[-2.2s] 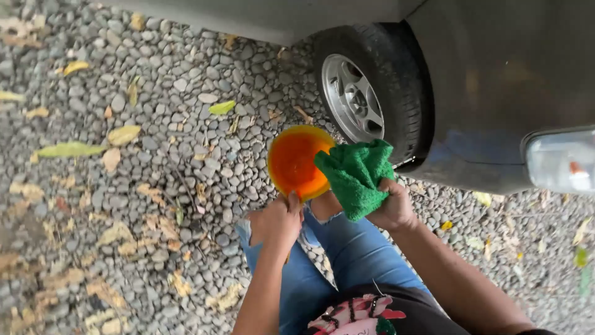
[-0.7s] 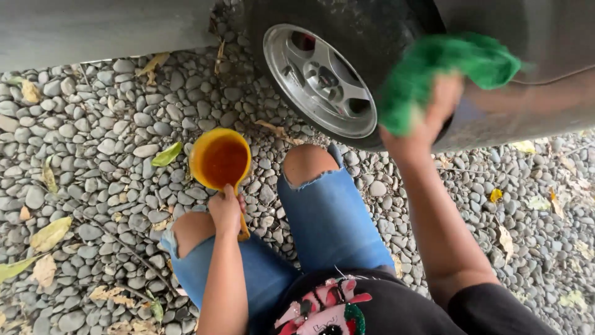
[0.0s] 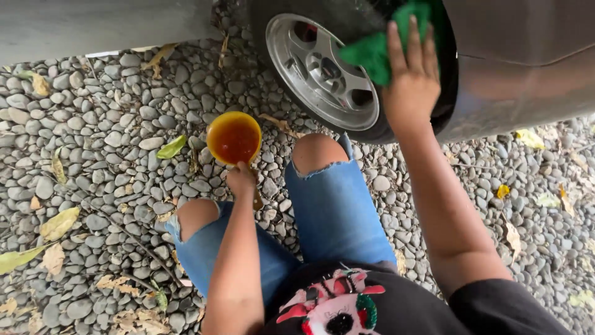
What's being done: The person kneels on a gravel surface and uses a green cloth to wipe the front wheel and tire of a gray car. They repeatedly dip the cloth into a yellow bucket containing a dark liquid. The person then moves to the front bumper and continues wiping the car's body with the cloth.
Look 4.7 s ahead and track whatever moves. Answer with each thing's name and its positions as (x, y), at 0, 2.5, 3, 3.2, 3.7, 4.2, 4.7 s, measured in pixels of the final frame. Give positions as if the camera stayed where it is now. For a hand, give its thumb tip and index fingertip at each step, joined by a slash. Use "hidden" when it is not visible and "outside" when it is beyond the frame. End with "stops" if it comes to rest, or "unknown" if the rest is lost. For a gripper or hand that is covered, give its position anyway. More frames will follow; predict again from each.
yellow plastic dipper with handle: (234, 139) (284, 135) (284, 135) (284, 135) (260, 137) (288, 114) (314, 98)
green cloth: (389, 47) (379, 28) (402, 102) (387, 57) (393, 77) (405, 99) (387, 26)
right hand: (383, 56)/(391, 24) (385, 48)/(403, 19) (400, 113)/(427, 81) (379, 73)/(417, 36) (389, 99)/(423, 55) (405, 101)/(436, 78) (361, 77)/(387, 14)

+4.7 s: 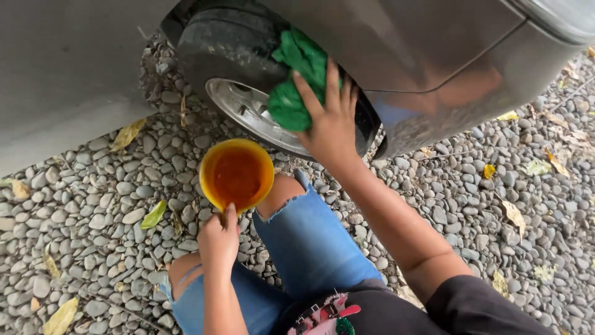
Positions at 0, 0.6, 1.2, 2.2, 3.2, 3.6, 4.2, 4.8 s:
yellow plastic dipper with handle: (236, 176) (214, 191) (187, 211) (241, 181) (247, 207) (267, 207) (286, 193) (295, 178)
green cloth: (300, 79) (194, 52) (233, 39) (278, 62) (268, 29) (291, 60) (345, 108) (359, 137)
left hand: (232, 207)/(238, 232) (221, 222)/(231, 252) (209, 242)/(221, 266) (249, 214)/(256, 237) (252, 227)/(259, 256) (263, 227)/(267, 257) (271, 223)/(270, 252) (271, 216)/(269, 245)
right hand: (295, 126)/(294, 72) (215, 72)/(202, 61) (247, 51)/(245, 33) (282, 112)/(275, 81) (287, 54)/(302, 35) (292, 95)/(319, 54) (335, 129)/(359, 106) (355, 152)/(371, 133)

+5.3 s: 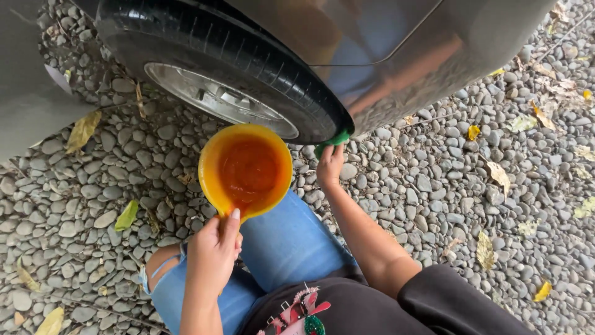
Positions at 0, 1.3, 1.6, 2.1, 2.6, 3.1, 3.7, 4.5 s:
yellow plastic dipper with handle: (245, 170) (208, 190) (186, 198) (169, 211) (159, 228) (169, 223) (188, 195) (167, 212)
green cloth: (333, 141) (293, 137) (256, 108) (259, 43) outside (158, 36) (228, 97) (279, 134)
left hand: (237, 214)/(238, 242) (209, 235)/(216, 263) (193, 240)/(206, 266) (181, 253)/(191, 280) (172, 270)/(189, 296) (181, 264)/(198, 291) (194, 239)/(208, 258) (178, 254)/(192, 274)
right hand: (331, 144)/(328, 140) (317, 125)/(311, 123) (291, 98)/(278, 94) (214, 86)/(202, 71) (134, 51)/(133, 48) (201, 84)/(187, 76) (265, 106)/(259, 97) (301, 153)/(305, 157)

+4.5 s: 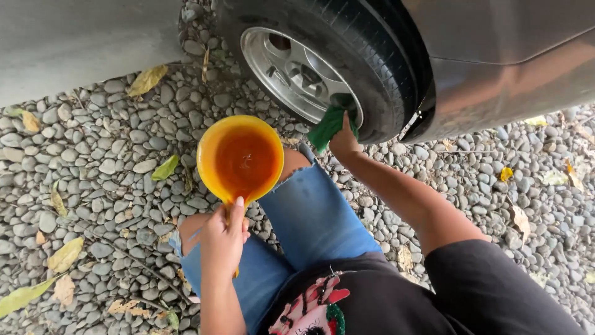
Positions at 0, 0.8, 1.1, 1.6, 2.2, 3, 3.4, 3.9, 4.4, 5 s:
yellow plastic dipper with handle: (240, 159) (243, 160) (233, 165) (228, 173) (228, 174) (242, 166) (263, 164) (258, 170) (250, 173) (245, 178)
green cloth: (329, 126) (338, 118) (319, 121) (295, 109) (301, 114) (338, 113) (311, 91) (297, 56) (292, 97) (244, 60)
left hand: (240, 199)/(246, 222) (242, 203)/(250, 224) (235, 208)/(245, 228) (232, 214)/(244, 233) (234, 216)/(243, 240) (244, 213)/(250, 234) (257, 209)/(254, 236) (253, 213)/(254, 237) (249, 217)/(255, 238) (247, 219)/(251, 246)
right hand: (345, 148)/(348, 153) (353, 143)/(356, 148) (333, 145)/(332, 144) (308, 133)/(311, 134) (315, 136)/(317, 142) (355, 129)/(361, 138) (361, 120)/(330, 106) (322, 89)/(300, 69) (307, 97)/(302, 84) (249, 58)/(265, 55)

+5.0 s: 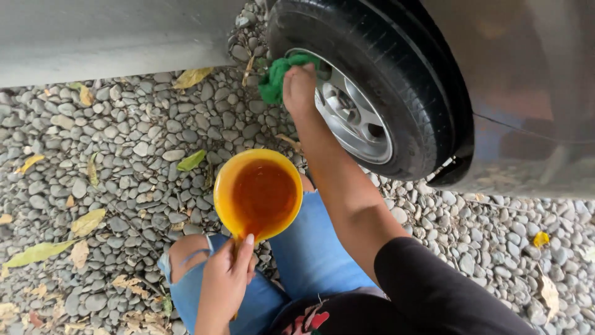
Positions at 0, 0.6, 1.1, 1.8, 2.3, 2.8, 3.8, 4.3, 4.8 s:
yellow plastic dipper with handle: (258, 195) (250, 199) (239, 206) (250, 200) (248, 192) (266, 187) (248, 201) (266, 197) (255, 204)
green cloth: (283, 75) (293, 70) (291, 82) (288, 65) (331, 191) (329, 199) (298, 73) (290, 71) (298, 76)
left hand: (251, 236)/(250, 264) (245, 242)/(244, 271) (236, 247)/(235, 279) (241, 243)/(244, 267) (240, 234)/(243, 256) (255, 229)/(255, 251) (245, 244)/(246, 272) (260, 242)/(256, 271) (250, 245)/(254, 268)
right hand: (288, 74)/(304, 74) (291, 77)/(305, 75) (298, 75)/(310, 73) (320, 58)/(314, 54) (344, 152)/(330, 156) (331, 180)/(338, 164) (293, 82)/(302, 63) (297, 73)/(306, 54) (297, 94)/(296, 71)

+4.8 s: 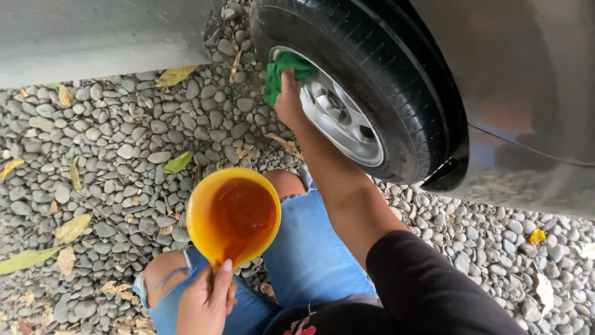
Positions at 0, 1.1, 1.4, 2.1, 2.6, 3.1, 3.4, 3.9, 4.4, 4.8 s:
yellow plastic dipper with handle: (233, 216) (247, 210) (246, 209) (238, 216) (224, 224) (242, 216) (248, 212) (244, 213) (232, 217) (219, 217)
green cloth: (284, 73) (311, 128) (339, 112) (316, 89) (303, 91) (327, 149) (335, 159) (354, 135) (334, 124) (318, 124)
left hand: (227, 260)/(232, 285) (237, 258)/(238, 283) (234, 258)/(239, 277) (226, 261)/(232, 283) (219, 272)/(221, 299) (228, 264)/(233, 286) (230, 258)/(229, 285) (225, 259)/(227, 284) (219, 262)/(219, 291) (209, 264)/(217, 289)
right hand: (284, 92)/(282, 68) (336, 146)/(341, 127) (335, 134)/(337, 119) (326, 111)/(328, 102) (324, 113)/(309, 95) (338, 146)/(339, 142) (357, 164)/(352, 154) (356, 129)/(365, 130) (330, 119)/(348, 126) (315, 132)/(313, 130)

